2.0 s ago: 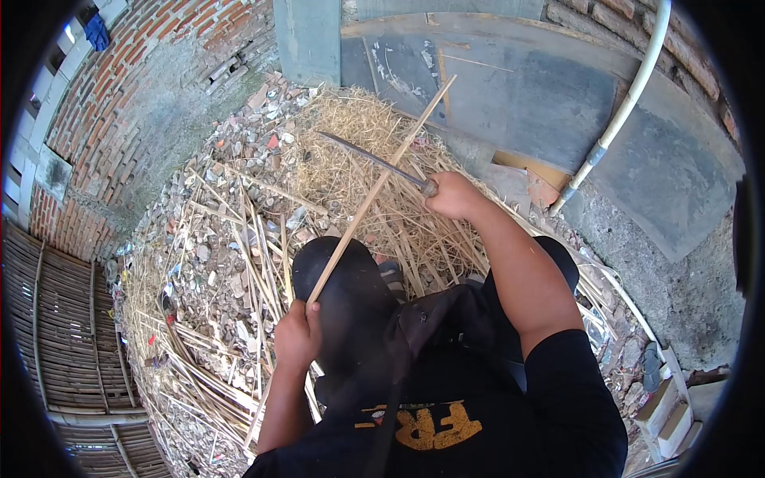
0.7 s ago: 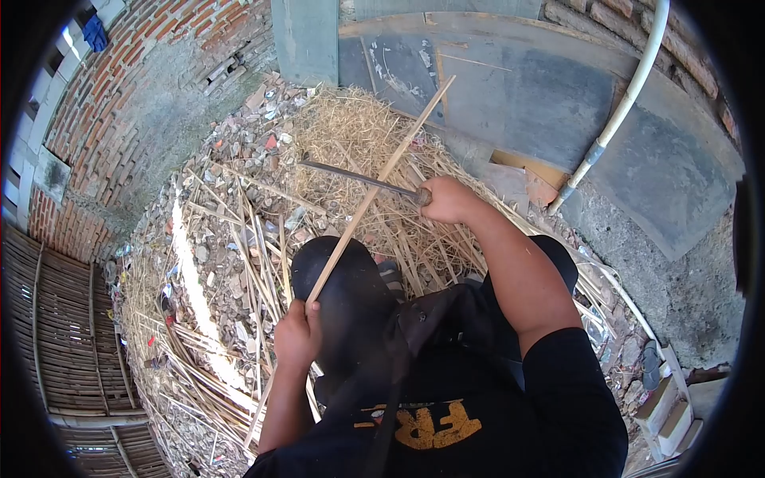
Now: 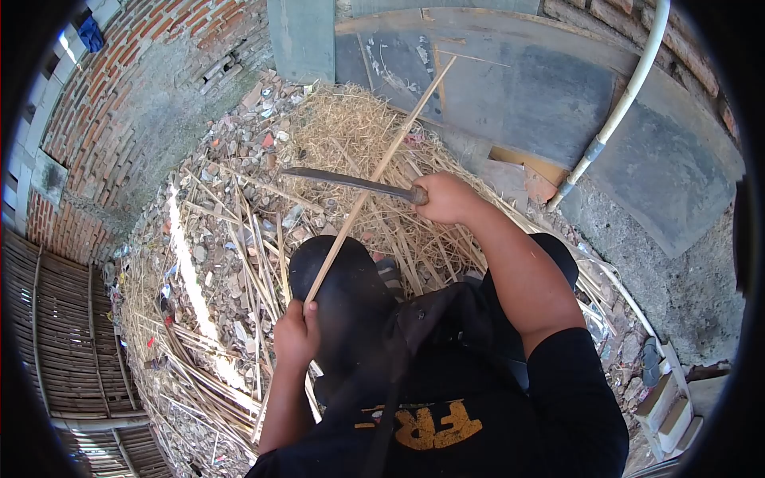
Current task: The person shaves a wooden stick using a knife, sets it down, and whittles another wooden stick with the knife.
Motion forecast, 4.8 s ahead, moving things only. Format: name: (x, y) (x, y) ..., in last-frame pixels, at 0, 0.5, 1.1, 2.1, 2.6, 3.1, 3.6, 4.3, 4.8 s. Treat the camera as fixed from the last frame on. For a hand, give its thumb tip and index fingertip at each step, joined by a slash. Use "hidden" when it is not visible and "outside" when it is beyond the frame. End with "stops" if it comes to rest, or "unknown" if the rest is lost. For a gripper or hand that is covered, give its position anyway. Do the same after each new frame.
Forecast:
long knife with wooden handle: (357, 183) (356, 193) (388, 154) (354, 203) (352, 207) (346, 212) (405, 128) (400, 127) (379, 146)
left hand: (313, 302)/(304, 317) (312, 303)/(304, 316) (309, 302)/(302, 316) (310, 301)/(301, 312) (312, 300)/(302, 313) (317, 300)/(302, 312) (315, 299)/(300, 313) (298, 322)/(289, 337) (305, 319)/(299, 334)
right hand: (422, 207)/(421, 201) (423, 215)/(418, 207) (433, 197)/(435, 189) (422, 215)/(423, 207) (424, 217)/(421, 208) (419, 221)/(416, 214) (440, 178)/(447, 167) (441, 177)/(441, 165) (430, 185)/(433, 175)

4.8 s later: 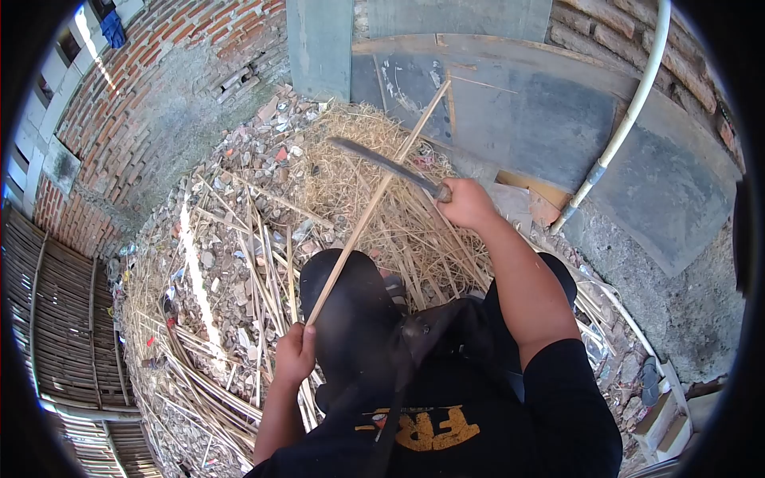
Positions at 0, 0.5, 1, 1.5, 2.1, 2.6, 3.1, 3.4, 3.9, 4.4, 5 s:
long knife with wooden handle: (392, 166) (408, 148) (420, 181) (487, 126) hidden hidden hidden hidden hidden hidden hidden
thin flat bamboo stick: (356, 234) (347, 236) (232, 314) (204, 293) (237, 285) stops
narrow bamboo strip: hidden hidden hidden hidden hidden hidden hidden hidden hidden (540, 200) (600, 278)
left hand: (313, 327)/(306, 341) (311, 328)/(306, 341) (264, 375)/(265, 384) (244, 345)/(242, 350) (288, 330)/(293, 330) (262, 292)/(268, 293) (260, 239)/(267, 238) (290, 230)/(297, 231) (307, 233)/(309, 234) (310, 242)/(309, 242) (185, 337)/(204, 283)
right hand: (439, 205)/(441, 196) (448, 197)/(455, 184) (458, 213)/(466, 191) (500, 179)/(514, 179) (539, 305)/(544, 307) (497, 319)/(501, 322) (509, 316)/(512, 318) (515, 314)/(520, 315) (528, 316)/(532, 317) (552, 315)/(555, 316) (582, 347)/(589, 343)

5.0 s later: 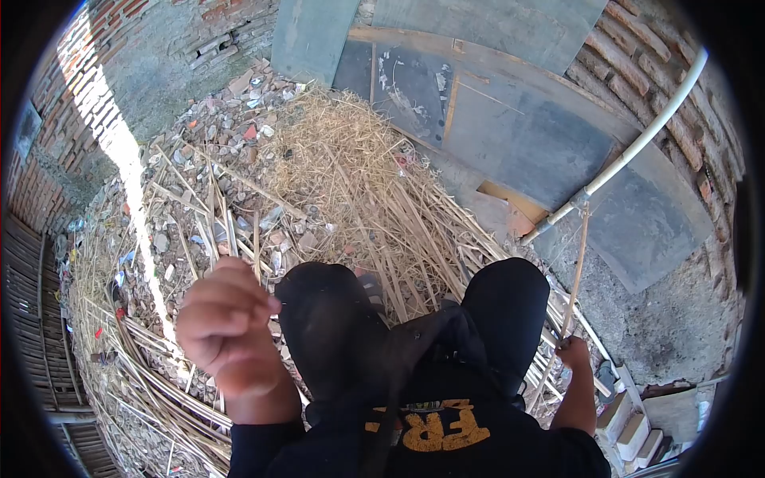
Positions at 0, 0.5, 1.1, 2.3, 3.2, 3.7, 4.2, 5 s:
long knife with wooden handle: hidden (582, 323) (595, 294) (595, 250) (535, 260) (457, 253) (376, 232) (351, 257)
wider pale bamboo stick: hidden (562, 328) (533, 256) (460, 262) (354, 253) (371, 252) (382, 243) (386, 235)
narrow bamboo strip: (575, 290) (628, 315) (642, 287) (463, 203) stops
right hand: (556, 350)/(560, 347) (590, 365)/(600, 356) (605, 340)/(615, 330) (603, 301)/(615, 296) (541, 312)/(553, 306) (503, 293)/(514, 281) (447, 242)/(447, 232) (421, 259)/(416, 249)

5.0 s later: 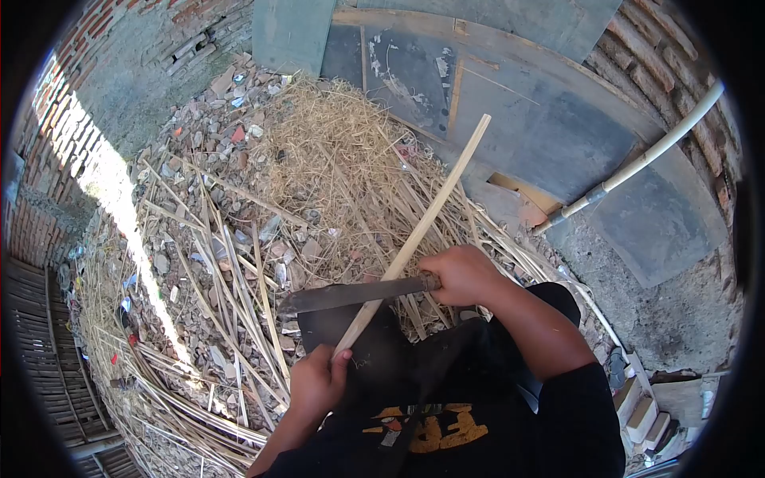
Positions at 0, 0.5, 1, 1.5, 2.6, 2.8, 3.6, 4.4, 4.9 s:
long knife with wooden handle: (361, 292) (359, 281) (383, 265) (400, 203) (419, 179) (421, 180) (414, 184) (407, 205) (402, 218)
wider pale bamboo stick: (397, 265) (387, 264) (404, 254) (413, 256) (405, 279) (407, 283) (419, 282) (415, 287) (415, 293)
left hand: (348, 351)/(334, 362) (342, 357)/(327, 367) (355, 349)/(339, 361) (359, 349)/(342, 364) outside outside outside (360, 389)/(325, 362) (355, 379)/(327, 383)
right hand: (437, 289)/(431, 276) (441, 276)/(439, 267) (457, 267)/(449, 254) (443, 266)/(442, 242) (438, 252)/(430, 239) (441, 255)/(433, 241) (443, 257)/(435, 246) (433, 269)/(428, 255) (438, 276)/(432, 257)

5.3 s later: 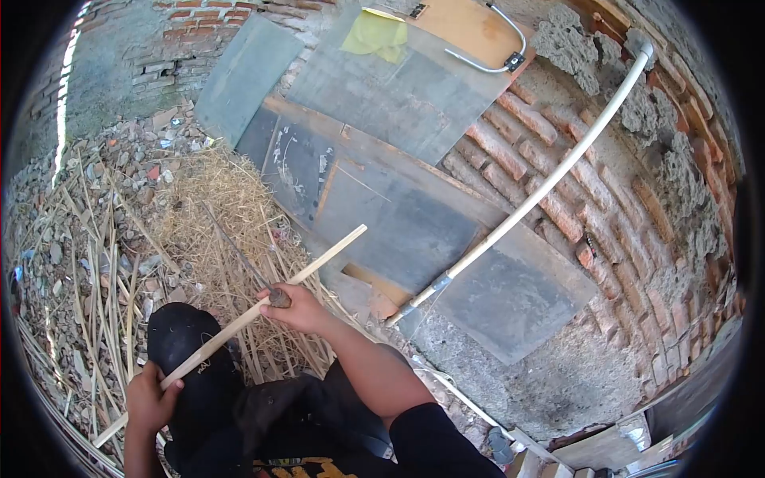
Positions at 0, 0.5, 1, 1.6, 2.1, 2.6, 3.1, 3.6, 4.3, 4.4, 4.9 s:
long knife with wooden handle: (243, 256) (222, 263) (239, 270) (210, 305) (214, 295) (210, 312) (202, 312) (209, 316) (229, 270) (228, 268) (254, 240)
wider pale bamboo stick: (239, 324) (232, 297) (223, 302) (224, 302) (220, 294) (220, 298) (217, 296) (233, 306) (220, 296) stops
left hand: (177, 385)/(157, 382) (174, 375)/(155, 374) (166, 366)/(159, 379) (167, 367)/(157, 374) (165, 363)/(156, 372) (166, 362)/(158, 370) (165, 360)/(157, 366) (173, 369)/(164, 374) (168, 366)/(160, 367) stops
right hand: (261, 311)/(263, 301) (268, 302)/(274, 279) (289, 305)/(289, 294) (272, 325)/(271, 316) (269, 321)/(270, 307) (275, 323)/(278, 312) (269, 319)/(267, 309) (280, 315)/(277, 307) (286, 299)/(285, 292) (286, 301)/(284, 293) (297, 285)/(298, 276)

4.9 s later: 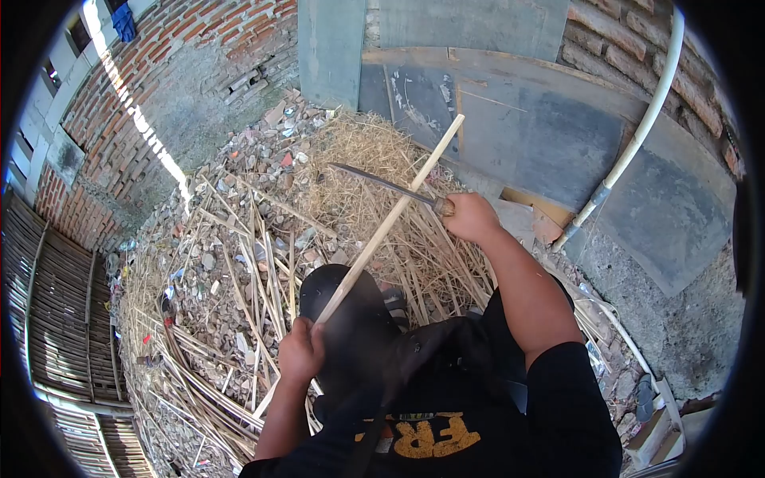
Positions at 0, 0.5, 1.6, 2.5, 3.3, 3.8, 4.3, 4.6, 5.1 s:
long knife with wooden handle: (392, 186) (362, 239) (363, 229) (363, 228) (369, 223) (362, 230) (395, 187) (361, 230) (382, 200)
right hand: (446, 221)/(447, 211) (431, 243)/(430, 232) (436, 247)/(434, 237) (432, 243)/(433, 233) (438, 239)/(435, 229) (431, 248)/(431, 237) (448, 221)/(450, 212) (432, 249)/(432, 239) (440, 232)/(441, 223)

